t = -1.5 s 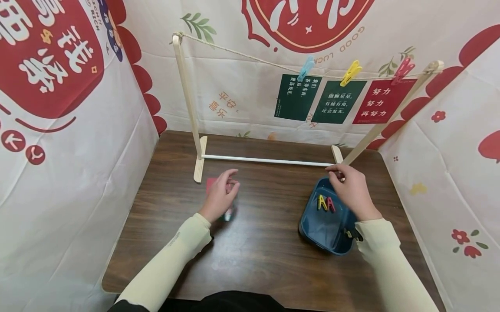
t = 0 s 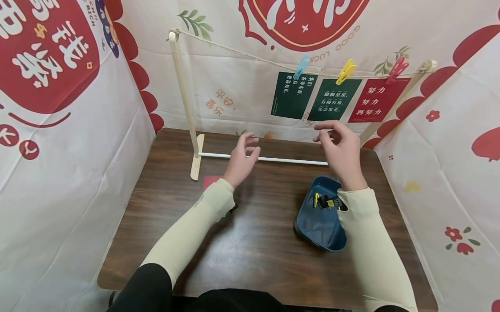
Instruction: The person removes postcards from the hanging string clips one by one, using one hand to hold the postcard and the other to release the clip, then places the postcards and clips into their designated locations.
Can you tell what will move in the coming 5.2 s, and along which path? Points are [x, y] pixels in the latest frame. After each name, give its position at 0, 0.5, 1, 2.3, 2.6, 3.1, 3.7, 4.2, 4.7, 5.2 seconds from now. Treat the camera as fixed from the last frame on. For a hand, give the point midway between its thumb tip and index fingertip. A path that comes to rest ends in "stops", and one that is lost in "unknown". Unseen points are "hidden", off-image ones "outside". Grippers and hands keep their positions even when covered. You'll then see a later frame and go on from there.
green postcard with sideways text: [294, 95] [294, 95] [294, 95] [290, 102] [289, 103] [287, 105] [281, 109] [274, 112] [264, 125] [260, 130]
light blue clothespin: [302, 67] [302, 67] [302, 67] [302, 73] [301, 73] [306, 68] [314, 60] [318, 72] [321, 86] [316, 88]
left hand: [265, 141] [269, 129] [273, 114] [282, 123] [280, 124] [277, 125] [272, 128] [266, 133] [257, 144] [253, 148]
right hand: [324, 126] [330, 100] [328, 76] [312, 56] [313, 57] [322, 53] [328, 52] [320, 62] [324, 79] [319, 82]

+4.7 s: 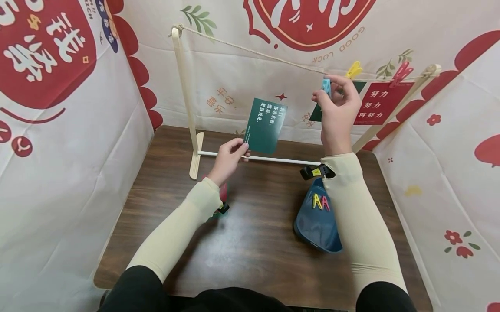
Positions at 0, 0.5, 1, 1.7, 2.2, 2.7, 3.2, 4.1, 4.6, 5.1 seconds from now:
green postcard with sideways text: [266, 126] [261, 130] [260, 132] [260, 135] [256, 138] [237, 156] [221, 176] [218, 184] stops
light blue clothespin: [327, 87] [321, 89] [320, 94] [319, 101] [317, 106] [327, 130] [323, 175] [323, 196] stops
left hand: [258, 145] [253, 149] [253, 150] [253, 154] [248, 157] [234, 175] [218, 194] [216, 200] stops
right hand: [330, 79] [325, 83] [324, 89] [322, 96] [321, 101] [331, 125] [328, 171] [329, 194] stops

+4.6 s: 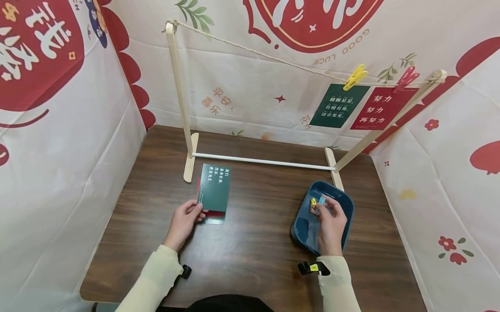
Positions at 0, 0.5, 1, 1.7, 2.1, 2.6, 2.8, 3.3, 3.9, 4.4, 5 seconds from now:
green postcard with sideways text: [214, 188] [214, 189] [214, 189] [213, 189] [213, 189] [214, 189] [214, 189] [213, 190] [212, 193] [214, 194] [218, 198]
light blue clothespin: [322, 200] [323, 202] [327, 206] [326, 207] [325, 207] [323, 208] [322, 208] [319, 207] [313, 213] [314, 216] [316, 217]
right hand: [329, 199] [329, 200] [334, 205] [333, 206] [332, 205] [329, 206] [329, 206] [326, 205] [320, 212] [323, 221] [325, 222]

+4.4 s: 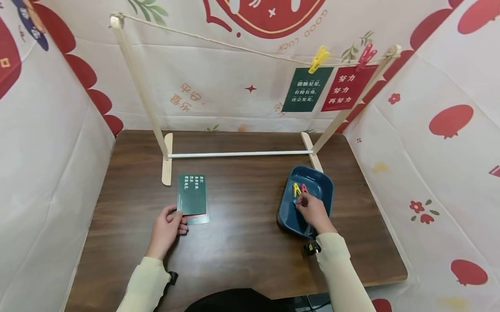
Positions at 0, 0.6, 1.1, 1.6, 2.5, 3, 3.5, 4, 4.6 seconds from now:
left hand: [188, 209] [186, 211] [191, 215] [195, 213] [245, 160] [261, 136] [275, 125] [282, 119] [291, 109]
right hand: [305, 205] [307, 206] [304, 209] [303, 207] [313, 159] [318, 128] [328, 95] [333, 82] [344, 49]

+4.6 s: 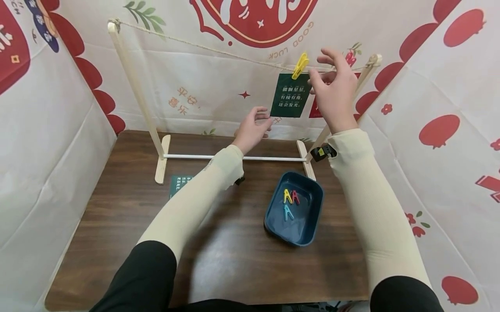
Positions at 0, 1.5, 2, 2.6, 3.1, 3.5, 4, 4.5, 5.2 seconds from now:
green postcard with three horizontal text lines: [291, 95] [290, 103] [289, 106] [286, 108] [280, 113] [274, 113] [257, 120] [248, 127] [223, 153]
yellow clothespin: [300, 66] [300, 69] [300, 71] [300, 72] [307, 62] [310, 57] [309, 79] [312, 94] [309, 133]
left hand: [279, 114] [284, 120] [282, 124] [279, 128] [273, 132] [268, 134] [254, 141] [245, 148] [223, 171]
right hand: [323, 56] [308, 59] [309, 61] [312, 63] [320, 53] [323, 48] [317, 71] [321, 88] [316, 129]

